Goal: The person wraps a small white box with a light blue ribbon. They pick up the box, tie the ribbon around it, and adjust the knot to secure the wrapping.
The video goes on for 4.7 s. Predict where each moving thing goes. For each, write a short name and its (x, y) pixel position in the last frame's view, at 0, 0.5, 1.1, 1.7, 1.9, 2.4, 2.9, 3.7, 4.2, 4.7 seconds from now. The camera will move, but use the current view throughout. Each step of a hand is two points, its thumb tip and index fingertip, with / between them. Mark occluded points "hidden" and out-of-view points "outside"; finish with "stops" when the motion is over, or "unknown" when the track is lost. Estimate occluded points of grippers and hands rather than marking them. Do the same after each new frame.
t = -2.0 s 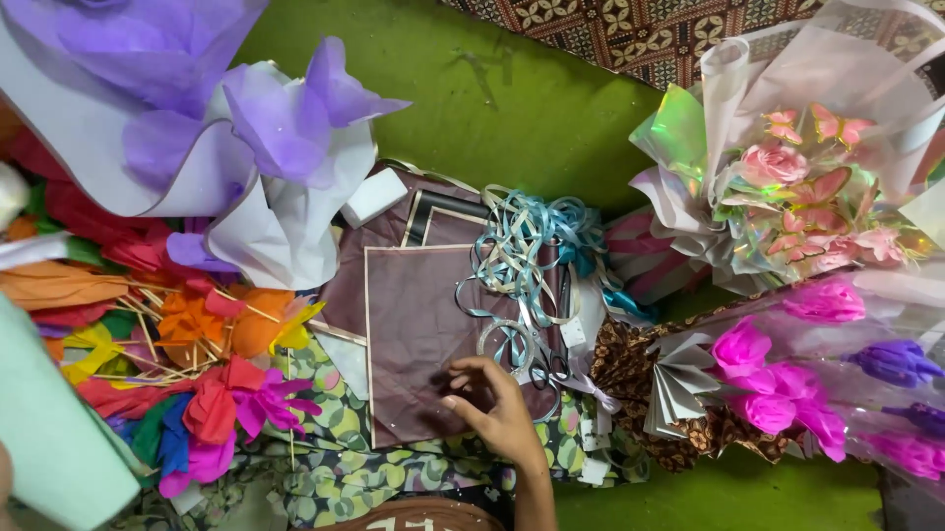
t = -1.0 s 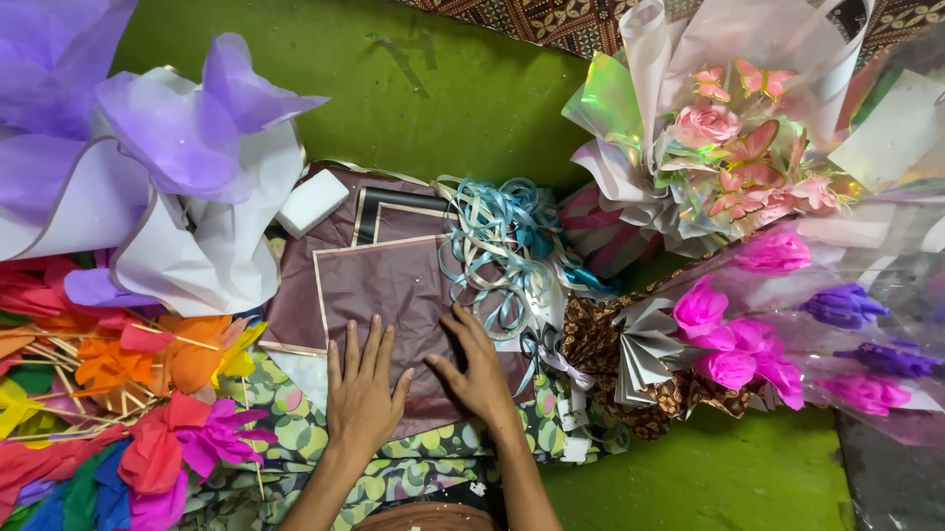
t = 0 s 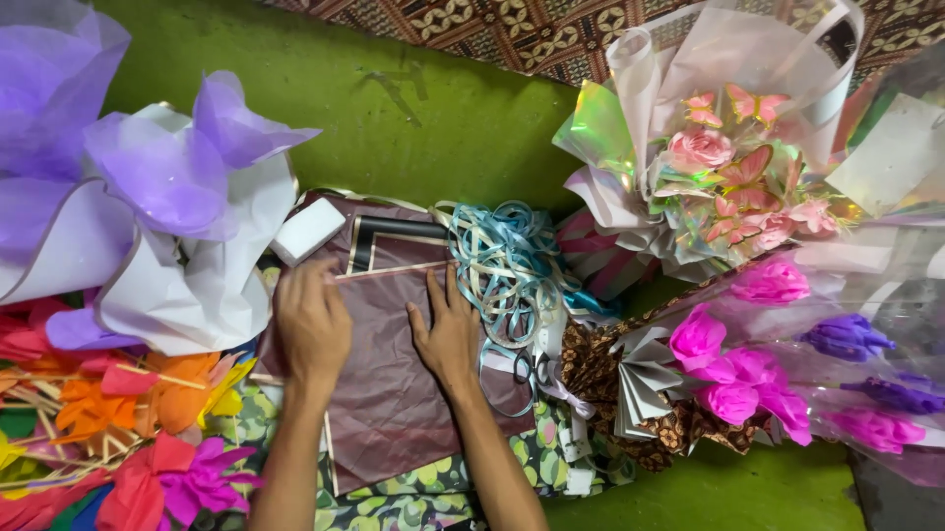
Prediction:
chunky white foam block: hidden hidden hidden (247, 245) (247, 245) (247, 245) (297, 232) (364, 269) (390, 263) (405, 189)
purple and white paper bouquet: (133, 192) (140, 200) (127, 203) (106, 197) (102, 216) (112, 184) (157, 191) (157, 191) (157, 191) (165, 183)
left hand: (328, 283)/(338, 266) (264, 206)/(257, 182) (255, 199)/(221, 188) (198, 219)/(210, 193) (191, 217)/(173, 173) (254, 251)/(213, 201) (291, 223)/(283, 205) (328, 241)/(381, 245) (368, 261)/(384, 247) (258, 181)/(248, 152)

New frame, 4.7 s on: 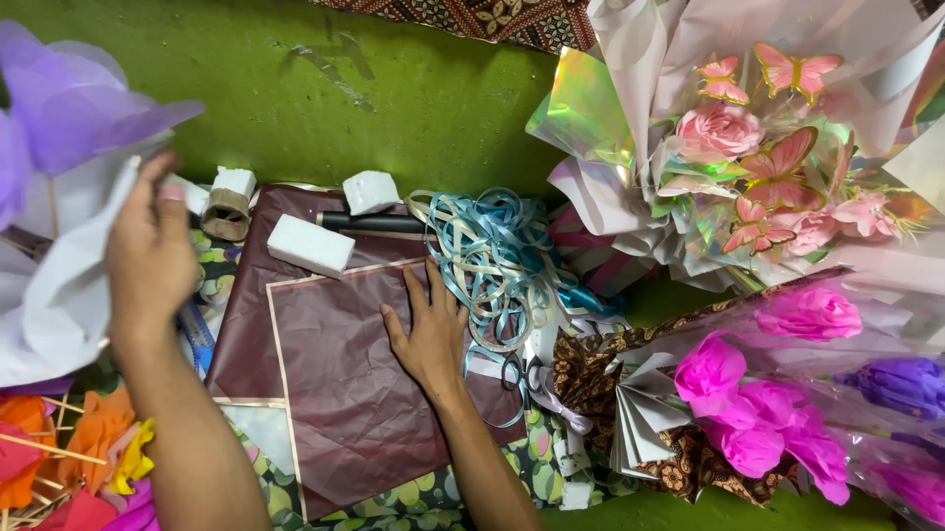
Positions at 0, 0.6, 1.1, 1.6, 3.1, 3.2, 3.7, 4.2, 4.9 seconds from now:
small white foam cube: (143, 222) (143, 222) (170, 208) (196, 195) (388, 285) stops
medium white foam block: (131, 171) (131, 171) (131, 171) hidden hidden hidden hidden (213, 257) (243, 193)
purple and white paper bouquet: (62, 199) (31, 144) (36, 193) (64, 205) (81, 212) (77, 219) stops
left hand: (180, 190)/(171, 153) (69, 196)/(100, 154) (161, 256)/(153, 202) (216, 206)/(187, 178) (178, 197)/(162, 147) (189, 221)/(176, 175) (197, 229)/(209, 191) (224, 269)/(188, 223) (314, 227)/(288, 201)

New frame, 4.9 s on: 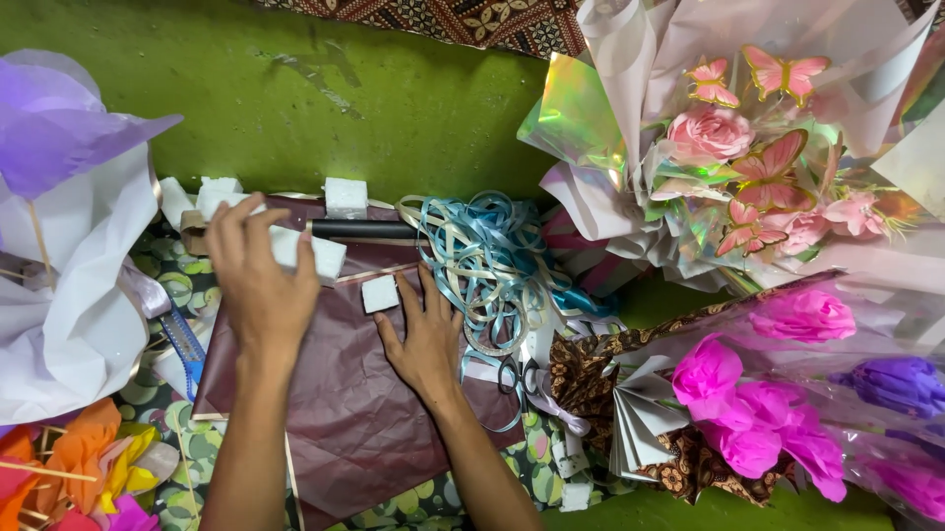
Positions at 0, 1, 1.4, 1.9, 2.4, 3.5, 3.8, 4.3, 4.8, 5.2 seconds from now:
chunky white foam block: (345, 198) (297, 252) (298, 255) (323, 263) (324, 262) (314, 300) (315, 319) (319, 314) (252, 277) (278, 294)
small white foam cube: (380, 294) (380, 314) (374, 312) (375, 309) (367, 302) (364, 304) (363, 301) (365, 300) (271, 199) (271, 199)
cream satin ribbon: hidden hidden hidden hidden hidden hidden hidden hidden (389, 208) (408, 229)
left hand: (304, 237)/(277, 212) (256, 237)/(321, 224) (226, 265)/(331, 239) (342, 280)/(347, 244) (302, 261)/(340, 229) (291, 289)/(355, 260) (288, 295)/(363, 305) (286, 306)/(361, 296) (206, 266)/(253, 267) (245, 271)/(286, 284)
right hand: (378, 316)/(397, 278) (370, 328)/(399, 306) (363, 328)/(400, 304) (364, 326)/(400, 297) (365, 321)/(390, 282) (368, 322)/(394, 283) (367, 320)/(391, 281) (367, 318)/(391, 280) (379, 260)/(398, 214) (412, 260)/(420, 239)

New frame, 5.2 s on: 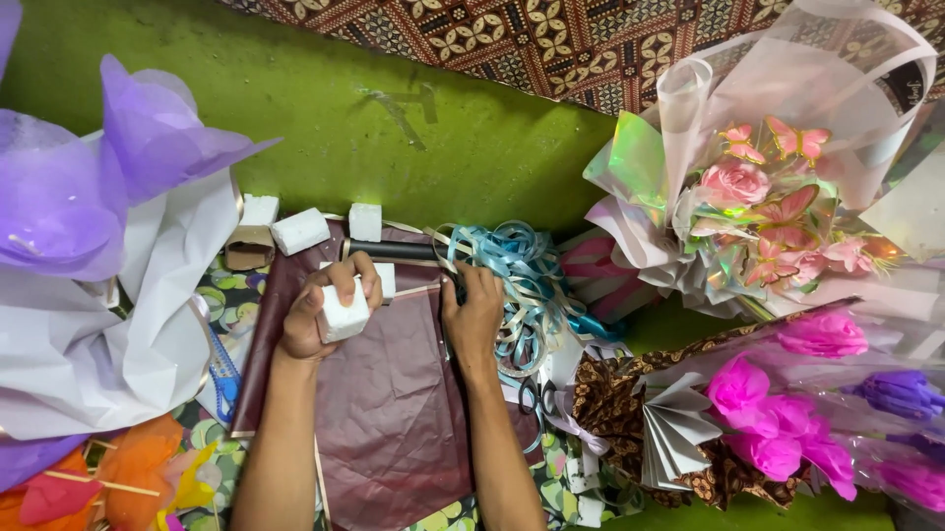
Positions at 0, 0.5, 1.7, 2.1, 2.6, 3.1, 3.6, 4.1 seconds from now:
chunky white foam block: (341, 311) (345, 318) (290, 329) (362, 309) (383, 304) (371, 276) (388, 277) (406, 246)
cream satin ribbon: (443, 254) (446, 276) (418, 304) (431, 313) (430, 288) (434, 281) (427, 298) (437, 265)
left hand: (313, 288)/(344, 302) (321, 300)/(355, 319) (245, 312)/(302, 311) (346, 286)/(373, 296) (401, 273)/(408, 286) (384, 236)/(396, 248) (403, 249)/(421, 247) (418, 285)/(389, 202)
right hand: (445, 284)/(455, 264) (466, 272)/(455, 261) (560, 301)/(529, 313) (527, 317)/(561, 256) (463, 276)/(467, 283) (522, 229)/(519, 227) (431, 263)/(431, 270) (461, 249)/(456, 272)

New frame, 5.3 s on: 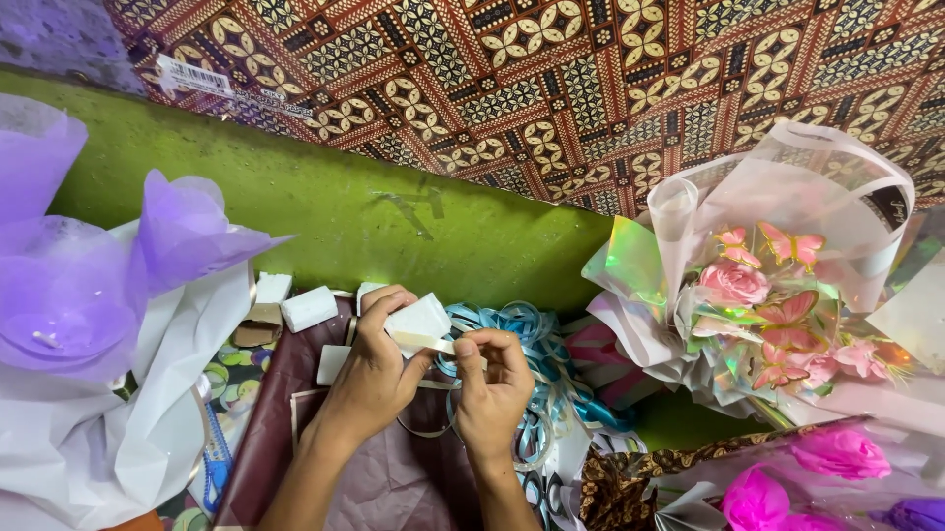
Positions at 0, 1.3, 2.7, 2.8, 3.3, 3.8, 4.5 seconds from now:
chunky white foam block: (418, 323) (353, 318) stops
small white foam cube: (369, 292) (369, 292) (369, 292) (369, 292) (369, 292) (369, 292) (439, 329)
cream satin ribbon: (437, 347) (504, 404) (419, 433) (416, 416) (428, 385) (438, 366) (479, 329)
left hand: (430, 347)/(402, 299) (480, 423)/(466, 424) (383, 348)/(377, 358) (383, 347)/(380, 358) (389, 396)/(366, 424) (393, 321)/(358, 293) (428, 349)/(425, 293)
right hand: (464, 339)/(465, 343) (559, 402)/(560, 404) (405, 389)/(407, 379) (421, 377)/(429, 386) (474, 382)/(480, 342) (484, 367)/(490, 333) (492, 359)/(520, 341)

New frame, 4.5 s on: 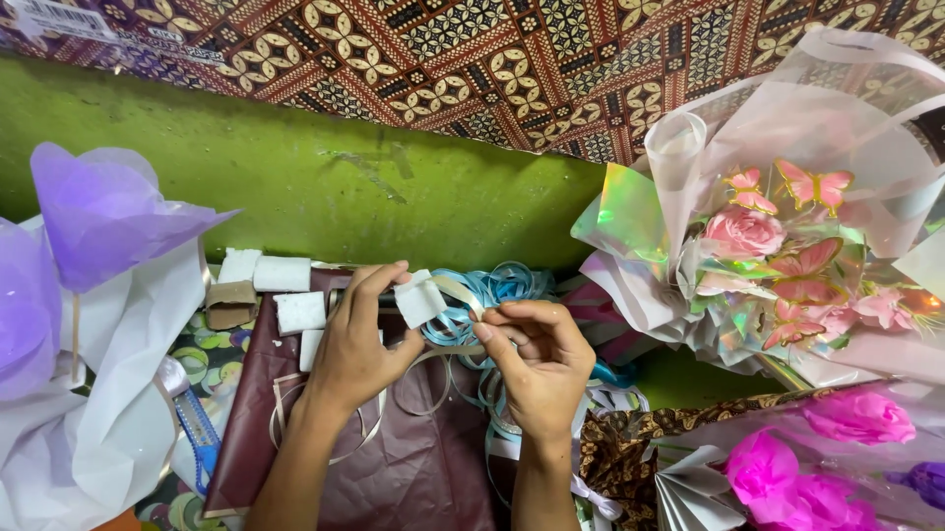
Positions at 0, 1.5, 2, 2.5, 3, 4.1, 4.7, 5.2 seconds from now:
small white foam cube: (419, 299) (426, 302) (422, 297) (422, 303) (411, 331) (440, 325) (384, 317) (384, 317)
cream satin ribbon: (459, 299) (440, 304) (431, 296) (421, 313) (416, 373) (439, 334) (430, 335) (431, 316)
left hand: (409, 321)/(399, 262) (410, 314)/(425, 275) (422, 319)/(412, 282) (426, 329)/(406, 283) (405, 359)/(399, 304) (412, 327)/(427, 302) (287, 283)/(298, 256) (278, 304)/(280, 265)
right hand: (476, 331)/(505, 310) (440, 316)/(456, 299) (439, 315)/(439, 277) (434, 331)/(440, 295) (433, 391)/(437, 384) (455, 357)/(454, 286) (468, 301)/(467, 309) (452, 306)/(451, 315)

